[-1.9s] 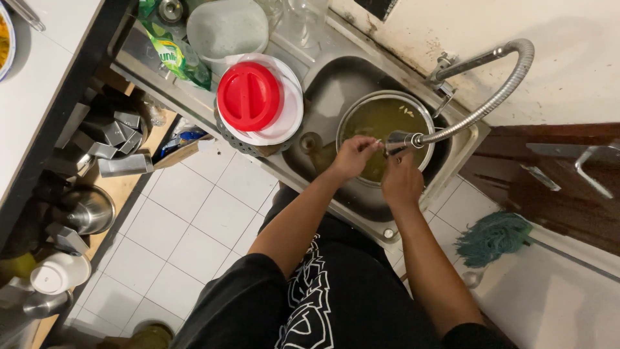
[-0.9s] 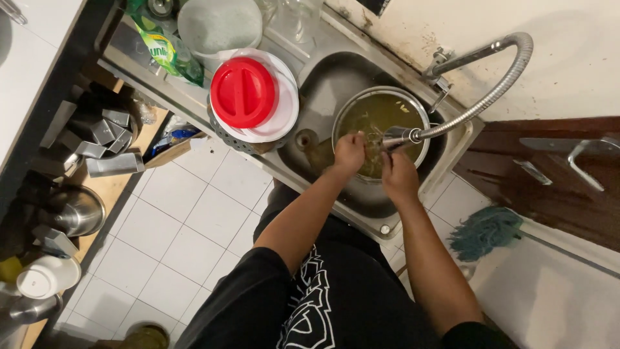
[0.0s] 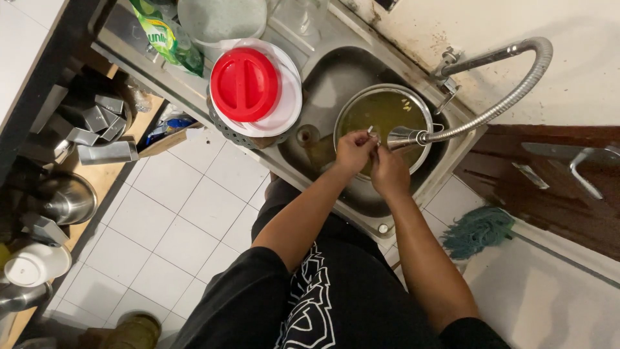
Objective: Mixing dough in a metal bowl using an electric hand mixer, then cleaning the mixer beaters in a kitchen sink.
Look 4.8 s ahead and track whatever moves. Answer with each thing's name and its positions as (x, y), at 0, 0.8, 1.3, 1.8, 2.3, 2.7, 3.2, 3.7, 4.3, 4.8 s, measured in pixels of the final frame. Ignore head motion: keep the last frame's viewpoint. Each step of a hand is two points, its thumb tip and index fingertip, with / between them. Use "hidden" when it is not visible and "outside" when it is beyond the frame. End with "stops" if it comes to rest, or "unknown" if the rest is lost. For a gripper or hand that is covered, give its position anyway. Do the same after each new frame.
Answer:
metal wire mixer beaters: (375, 140) (380, 141) (376, 143) (379, 146) (382, 147) (383, 148) (381, 150) (384, 157) (378, 154) (378, 149)
left hand: (377, 139)/(373, 137) (386, 135)/(379, 134) (358, 137)/(364, 137) (376, 140)/(378, 126) (383, 136)/(373, 132) (374, 131)/(374, 130) (378, 128)/(376, 129) (386, 141)/(383, 144) (364, 121)/(383, 130) (374, 114)/(392, 118)
right hand: (373, 153)/(376, 158) (379, 163)/(380, 159) (381, 148)/(383, 155) (390, 152)/(382, 161) (390, 153)/(384, 167) (391, 152)/(384, 159) (388, 149)/(382, 157) (390, 157)/(383, 167) (385, 150)/(377, 159) (377, 144)/(370, 158)

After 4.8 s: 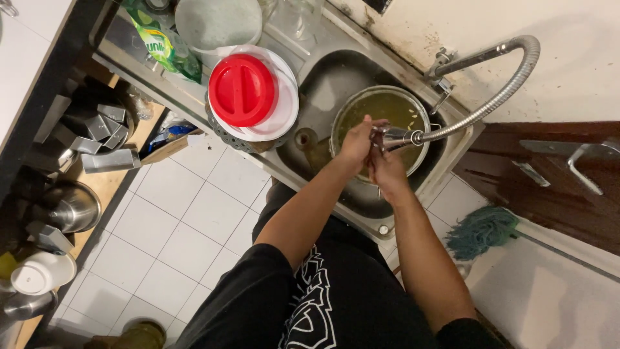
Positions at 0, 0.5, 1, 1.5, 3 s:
metal wire mixer beaters: (376, 151) (369, 139) (372, 145) (366, 136) (381, 163)
left hand: (370, 116)/(389, 120) (363, 112)/(367, 108) (368, 124)/(375, 110) (363, 128)/(365, 116) (380, 129)/(382, 125)
right hand: (374, 146)/(368, 160) (370, 143)/(368, 153) (374, 133)/(376, 151) (375, 135)/(368, 157) (383, 147)/(376, 172)

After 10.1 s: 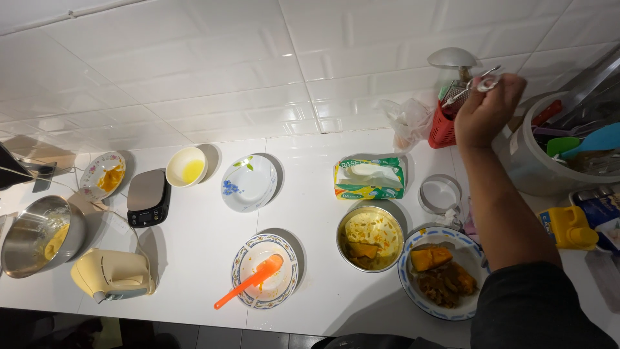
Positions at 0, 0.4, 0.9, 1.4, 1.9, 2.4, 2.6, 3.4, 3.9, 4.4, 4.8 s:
pair of spiral metal dough hooks: (481, 81) (465, 115) outside outside outside outside outside outside outside stops
right hand: (483, 77)/(480, 82) (441, 105)/(436, 111) outside outside outside outside outside outside (70, 241)/(71, 235) (62, 237)/(64, 234) (69, 240)/(69, 228)

